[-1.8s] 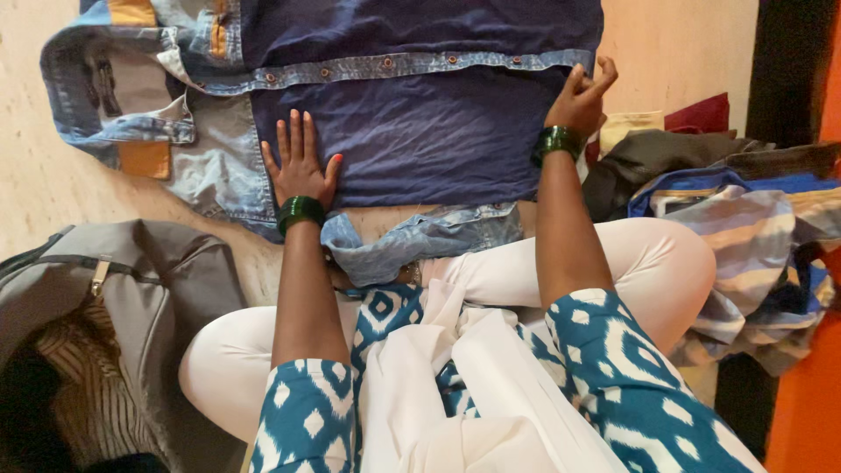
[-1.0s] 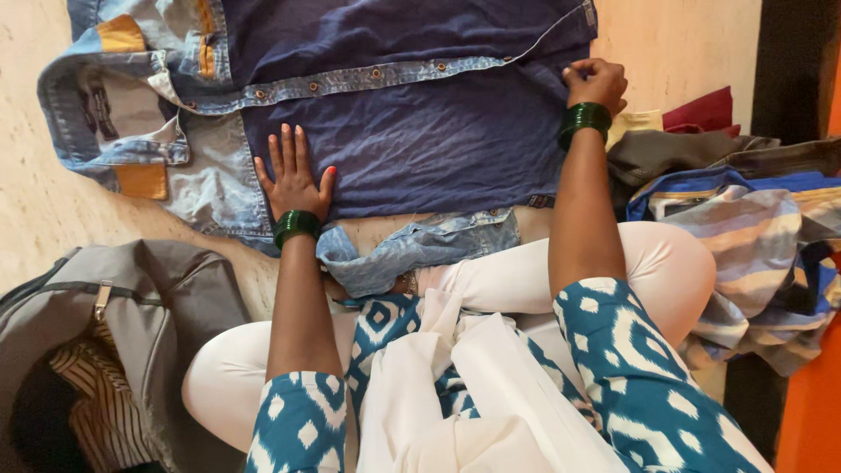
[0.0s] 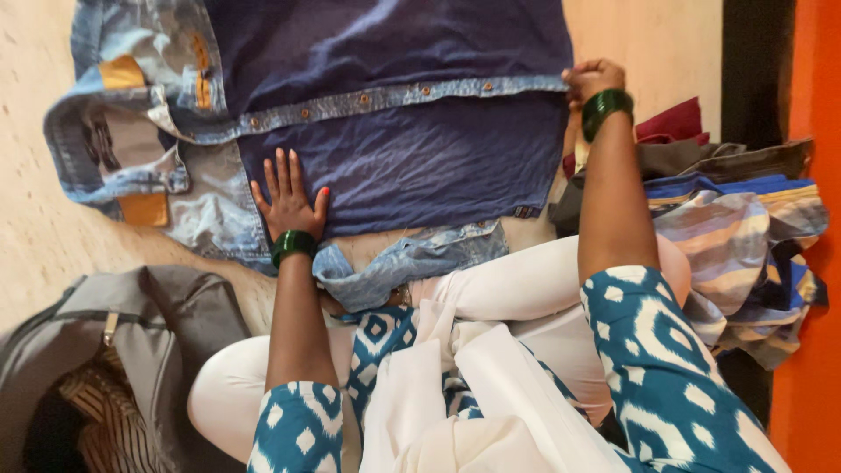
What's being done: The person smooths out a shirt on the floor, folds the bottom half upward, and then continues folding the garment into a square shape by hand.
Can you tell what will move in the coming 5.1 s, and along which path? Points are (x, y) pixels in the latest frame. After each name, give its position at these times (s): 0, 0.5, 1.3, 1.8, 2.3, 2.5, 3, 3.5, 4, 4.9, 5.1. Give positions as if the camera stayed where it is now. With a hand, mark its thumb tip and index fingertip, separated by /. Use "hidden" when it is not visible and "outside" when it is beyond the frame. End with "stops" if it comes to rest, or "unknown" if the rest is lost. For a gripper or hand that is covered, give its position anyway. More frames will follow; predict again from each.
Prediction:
navy and light denim button-up shirt: (335, 95) (343, 87) (331, 101) (327, 90) (314, 95) (325, 95) (317, 106) (317, 99) (322, 93) (336, 99) (332, 91)
left hand: (327, 189)/(290, 152) (327, 187)/(289, 149) (332, 196)/(293, 158) (317, 171)/(280, 144) (288, 137)/(236, 105) (293, 136)/(241, 103) stops
right hand: (564, 73)/(577, 71) (422, 96)/(451, 55) (451, 116)/(488, 79) (456, 115)/(490, 76) outside outside (257, 0)/outside outside (393, 46)/outside (508, 27)/outside (490, 40)/(525, 0)

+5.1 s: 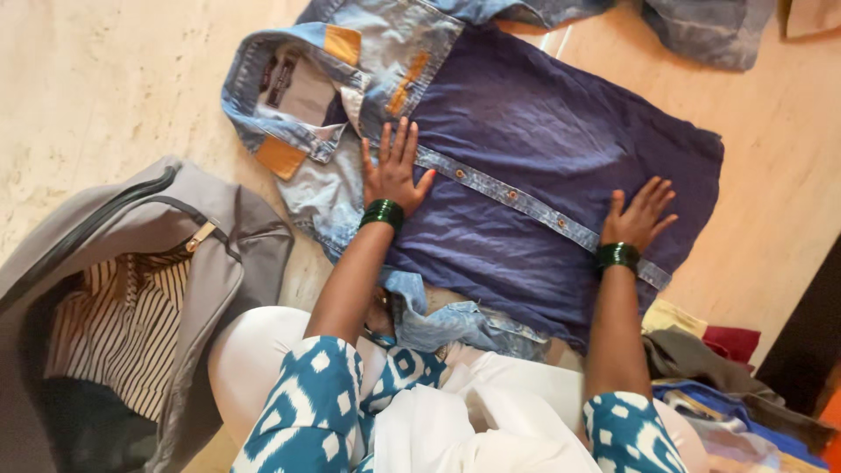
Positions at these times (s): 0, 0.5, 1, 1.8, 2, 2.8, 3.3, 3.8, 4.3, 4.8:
navy and light denim button-up shirt: (476, 155) (480, 155) (470, 150) (488, 136) (494, 132) (490, 130) (475, 142) (479, 141) (481, 152) (485, 155)
left hand: (433, 173)/(411, 124) (456, 169)/(452, 117) (401, 53)/(389, 18) (400, 29)/outside (397, 25)/outside (393, 24)/outside (377, 37)/outside (414, 145)/(403, 97) (411, 156)/(387, 108) (411, 157)/(389, 109)
right hand: (617, 190)/(659, 178) (610, 181)/(652, 166) (615, 181)/(658, 164) (584, 112)/(624, 83) (654, 105)/(687, 89) (613, 160)/(658, 145) (651, 192)/(695, 180) (646, 196)/(687, 187) (469, 201)/(504, 173) (497, 227)/(527, 195)

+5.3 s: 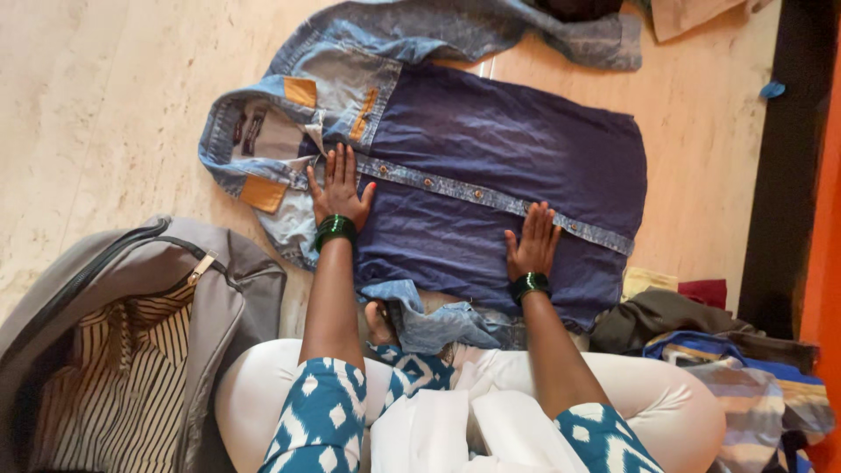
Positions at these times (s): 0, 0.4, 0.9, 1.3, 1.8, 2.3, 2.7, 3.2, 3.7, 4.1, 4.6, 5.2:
left hand: (373, 185)/(347, 147) (372, 185)/(346, 147) (371, 184)/(346, 146) (374, 181)/(350, 143) (377, 179)/(352, 141) (423, 188)/(402, 151) (443, 198)/(425, 159) (444, 198)/(427, 159) (444, 198)/(426, 161) (443, 198)/(436, 162) stops
right hand: (504, 231)/(531, 204) (526, 224)/(556, 206) (546, 228)/(583, 212) (554, 223)/(587, 213) (597, 230)/(632, 226) (465, 213)/(493, 184) (487, 223)/(512, 192) (535, 239)/(548, 210) (508, 182)/(531, 156) (529, 157)/(553, 132) (595, 160)/(636, 147) (532, 227)/(561, 205)

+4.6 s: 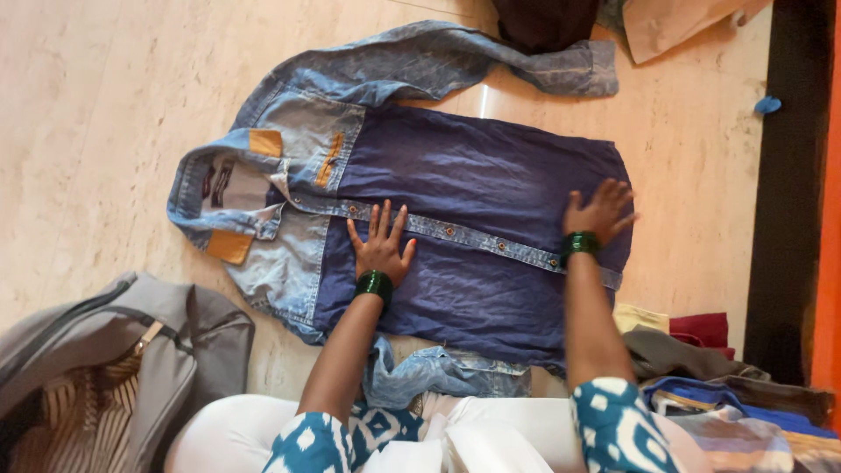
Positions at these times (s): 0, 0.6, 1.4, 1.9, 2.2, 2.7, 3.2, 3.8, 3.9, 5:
navy and light denim button-up shirt: (410, 200) (406, 207) (419, 227) (421, 226) (420, 230) (412, 233) (424, 225) (433, 231) (433, 229) (424, 247)
left hand: (413, 240)/(403, 205) (417, 246)/(404, 209) (317, 300)/(332, 274) (320, 276)/(328, 273) (319, 268)/(317, 264) (315, 257)/(315, 253) (304, 279)/(298, 251) (291, 268)/(292, 258) (295, 272)/(295, 258) (345, 277)/(340, 252)
right hand: (574, 191)/(616, 175) (511, 265)/(540, 241) (511, 345)/(507, 321) (518, 327)/(519, 318) (523, 314)/(527, 308) (522, 312)/(524, 296) (580, 317)/(596, 297) (615, 298)/(607, 293) (616, 297)/(609, 290) (540, 334)/(529, 315)

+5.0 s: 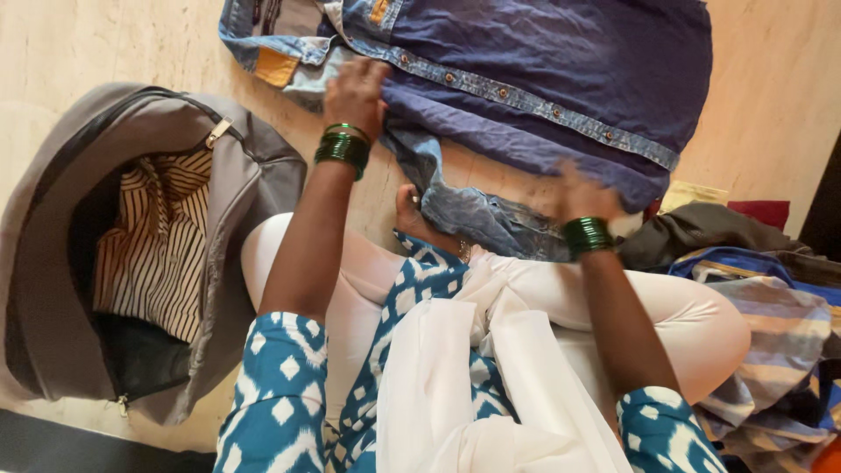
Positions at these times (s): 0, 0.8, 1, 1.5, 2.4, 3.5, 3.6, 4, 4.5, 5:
navy and light denim button-up shirt: (467, 76) (468, 72) (469, 69) (471, 66) (470, 58) (471, 48) (469, 49) (476, 48) (469, 44) (468, 51)
left hand: (381, 103)/(378, 70) (390, 87)/(389, 79) (390, 89)/(389, 81) (380, 96)/(387, 82) (380, 125)/(381, 97) (455, 152)/(463, 142) (466, 168)/(476, 159) (450, 132)/(438, 107) (463, 118)/(461, 120) (375, 98)/(399, 89)
right hand: (574, 187)/(565, 168) (598, 184)/(606, 178) (590, 182)/(608, 169) (622, 148)/(619, 151) (602, 151)/(582, 157) (628, 107)/(624, 112) (610, 122)/(610, 127) (633, 139)/(625, 154) (647, 152)/(638, 152) (653, 152)/(660, 146)

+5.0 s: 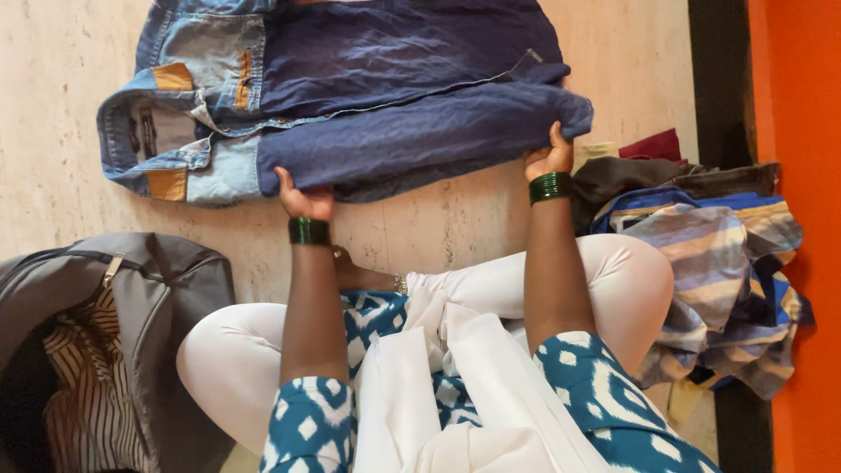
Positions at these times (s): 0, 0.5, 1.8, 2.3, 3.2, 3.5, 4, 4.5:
navy and light denim button-up shirt: (348, 100) (346, 101) (356, 110) (360, 113) (351, 104) (342, 105) (350, 109) (355, 111)
left hand: (282, 171)/(303, 154) (271, 190)/(293, 167) (286, 179)/(295, 187) (267, 162)/(265, 166) (218, 156)/(217, 147) (162, 160)/(174, 149) (209, 188)/(244, 181) (278, 166)/(293, 153)
right hand: (552, 127)/(558, 118) (548, 134)/(589, 119) (459, 158)/(480, 121) (462, 167)/(485, 131) (464, 164)/(484, 128) (464, 168)/(482, 129) (466, 164)/(485, 127) (445, 197)/(452, 149)

